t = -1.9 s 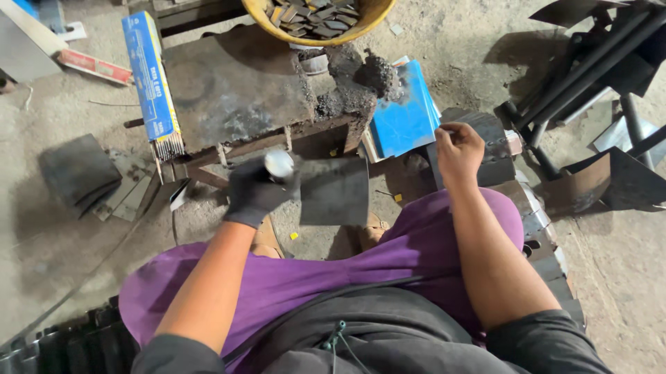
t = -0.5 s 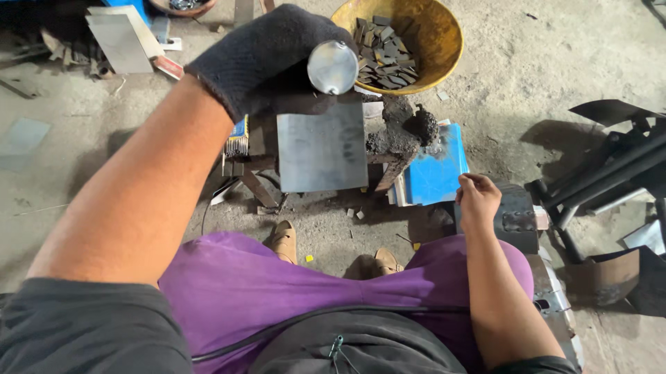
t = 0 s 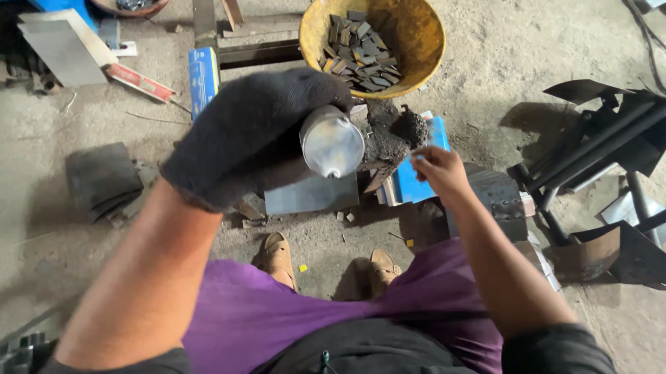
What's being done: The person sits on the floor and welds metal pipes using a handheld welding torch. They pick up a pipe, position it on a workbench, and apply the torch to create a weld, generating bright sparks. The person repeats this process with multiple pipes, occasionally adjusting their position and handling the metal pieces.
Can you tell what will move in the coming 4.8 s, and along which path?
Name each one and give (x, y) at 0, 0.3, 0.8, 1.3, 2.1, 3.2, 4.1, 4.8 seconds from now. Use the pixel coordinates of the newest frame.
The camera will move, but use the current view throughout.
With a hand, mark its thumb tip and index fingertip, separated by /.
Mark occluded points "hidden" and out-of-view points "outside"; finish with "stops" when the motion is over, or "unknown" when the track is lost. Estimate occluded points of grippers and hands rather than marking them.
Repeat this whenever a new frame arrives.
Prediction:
capped steel pipe with square blade: (321, 140) (312, 130) (312, 130) (312, 130) (312, 130) (227, 127) (252, 138) (322, 117)
small flat metal piece: hidden hidden hidden (355, 59) (319, 137) (283, 105) hidden hidden
black welding electrode holder: (540, 287) (540, 287) (540, 287) (540, 287) (540, 287) (509, 234) (408, 116) (398, 136)
left hand: (333, 163)/(345, 102) (309, 161)/(288, 96) (280, 201)/(267, 170) (290, 200)/(287, 187) (322, 138)/(319, 143) (286, 109)/(281, 107) (286, 108)/(278, 106) (296, 117)/(296, 116)
right hand: (414, 158)/(412, 156) (385, 88)/(383, 81) (354, 82)/(352, 83) (358, 67)/(355, 58) (356, 156)/(357, 154) (518, 243)/(509, 239) (401, 132)/(404, 131) (400, 145)/(407, 141)

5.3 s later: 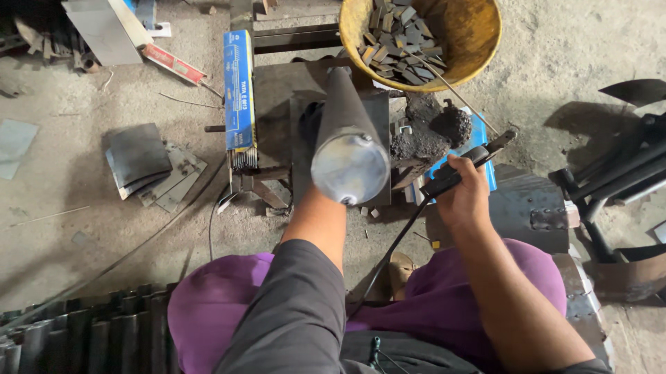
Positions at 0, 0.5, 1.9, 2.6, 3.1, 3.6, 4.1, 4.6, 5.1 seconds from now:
capped steel pipe with square blade: (344, 119) (331, 122) (300, 93) (307, 94) (287, 96) (307, 95) (299, 116) (381, 116) (434, 119)
small flat metal piece: hidden hidden (332, 82) (339, 84) hidden hidden hidden hidden (386, 102)
black welding electrode holder: (468, 163) (463, 164) (421, 167) (410, 168) (410, 167) (416, 166) (454, 159) (453, 158) (434, 150)
left hand: (357, 108)/(355, 106) (342, 100)/(331, 95) (339, 88)/(331, 92) (341, 91)/(335, 91) (331, 100)/(327, 98) (336, 87)/(331, 88) (336, 110)/(309, 110) (362, 113)/(334, 73) (362, 99)/(340, 76)
right hand: (453, 158)/(462, 155) (449, 159)/(456, 158) (400, 160)/(409, 158) (399, 159)/(398, 165) (399, 156)/(395, 163) (411, 157)/(409, 157) (442, 149)/(443, 151) (434, 149)/(441, 148) (396, 169)/(427, 145)

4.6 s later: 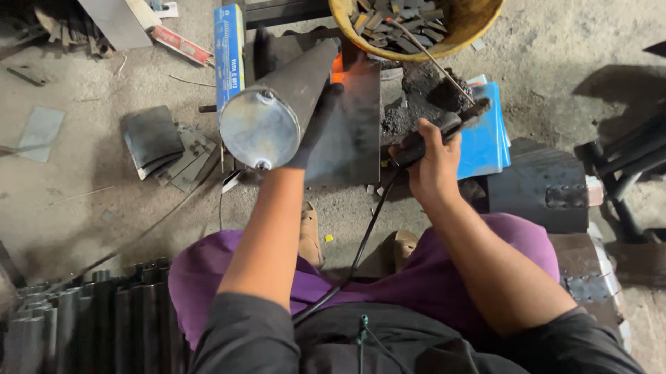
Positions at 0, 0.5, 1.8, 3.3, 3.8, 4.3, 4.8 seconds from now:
capped steel pipe with square blade: (295, 91) (281, 87) (280, 94) (276, 94) (284, 89) stops
black welding electrode holder: (439, 131) (417, 123) (411, 127) (410, 128) (408, 128) (405, 129) (404, 131)
left hand: (338, 89)/(307, 50) (320, 75)/(291, 54) (321, 77)/(298, 62) (325, 79)/(303, 64) (325, 76)/(304, 59) (323, 74)/(296, 60) (323, 76)/(297, 59)
right hand: (423, 123)/(434, 122) (383, 146)/(417, 119) (382, 153)/(410, 128) (385, 154)/(410, 129) (382, 156)/(407, 128) (383, 157)/(406, 127) (380, 161)/(402, 132)

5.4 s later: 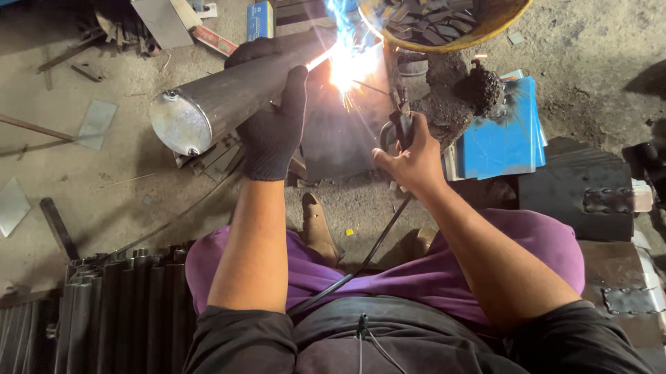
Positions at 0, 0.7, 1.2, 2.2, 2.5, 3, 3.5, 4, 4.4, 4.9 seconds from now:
capped steel pipe with square blade: (260, 79) (260, 79) (259, 77) (278, 68) (274, 68) (276, 66) (281, 64) (312, 66) (336, 122) outside
black welding electrode holder: (400, 123) (403, 121) (414, 116) (410, 123) (407, 124) (407, 127) (428, 121) (643, 276) (594, 348) (614, 359)
left hand: (303, 69)/(274, 50) (302, 71)/(281, 52) (301, 71)/(276, 58) (324, 53)/(304, 42) (326, 51)/(307, 40) (329, 51)/(310, 40) (328, 53)/(311, 40) (347, 58)/(330, 41) (478, 71)/(475, 39) outside
right hand: (377, 151)/(399, 122) (378, 151)/(400, 121) (384, 135)/(413, 119) (405, 102)/(402, 111) (402, 102)/(398, 115) (400, 104)/(398, 118) (423, 97)/(423, 107) (660, 246)/(609, 235) (563, 316)/(533, 323) (568, 333)/(549, 344)

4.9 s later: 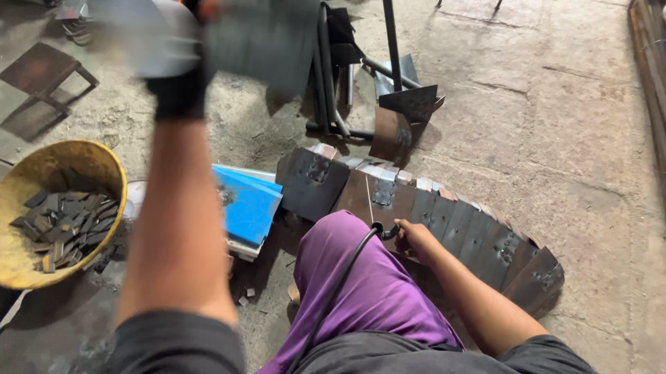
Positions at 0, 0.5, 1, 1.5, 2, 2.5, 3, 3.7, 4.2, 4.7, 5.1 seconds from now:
black welding electrode holder: (387, 232) (344, 230) (344, 230) (344, 230) (344, 230) (344, 230) (344, 230) (344, 230) (344, 230) (344, 230) hidden
square steel plate with welded tab: (373, 202) (373, 202) (373, 202) (373, 202) (369, 203) (369, 205) (256, 218) outside outside outside outside
left hand: (206, 20)/outside (246, 208)/(235, 186) (248, 266)/(240, 251) (215, 311)/(211, 302) (219, 328)/(211, 317) (223, 320)/(215, 310) (253, 304)/(225, 281) (64, 364)/(60, 362) outside (157, 373)/(129, 369) outside
right hand: (399, 220)/(402, 237) (403, 216)/(406, 226) (397, 205)/(399, 211) (392, 189)/(398, 186) (393, 174)/(414, 168) (390, 159)/(389, 170) (279, 179)/(282, 175) (227, 234)/(227, 236) (227, 220)/(228, 223) (234, 236)/(235, 230) (221, 218)/(216, 207)

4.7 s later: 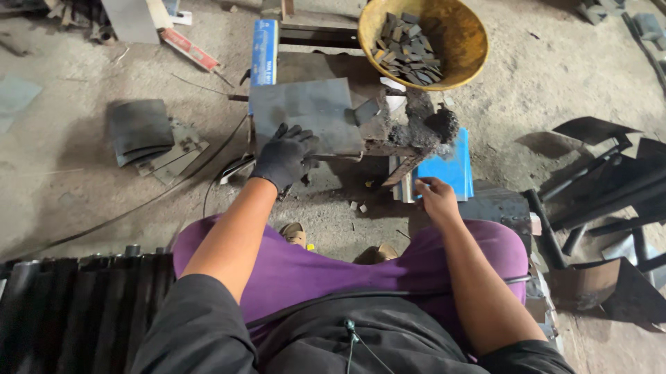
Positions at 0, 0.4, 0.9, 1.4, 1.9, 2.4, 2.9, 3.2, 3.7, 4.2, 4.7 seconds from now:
black welding electrode holder: (529, 274) hidden hidden hidden hidden hidden hidden hidden (581, 200) (418, 121) (369, 113)
square steel plate with welded tab: (307, 116) (276, 89) stops
dark open-ended steel pipe: hidden hidden (6, 344) outside (23, 347) (132, 226) (157, 139) (193, 108) (199, 84) (208, 90) (223, 92)
left hand: (317, 166)/(316, 144) (153, 177)/(146, 177) (78, 288)/(46, 297) outside (9, 346)/(10, 348) (131, 231)/(125, 222) (167, 146)/(183, 144) (217, 123)/(220, 112) (272, 114)/(260, 95) (273, 108)/(260, 90) (276, 107)/(264, 88)
right hand: (418, 182)/(417, 181) (425, 166)/(428, 158) (411, 143)/(414, 143) (149, 227)/(134, 220) (163, 221)/(153, 215) (262, 140)/(260, 135) (518, 179)/(525, 171) (539, 258)/(517, 264) (586, 220)/(589, 200) (448, 131)/(423, 131) (390, 127)/(367, 134)

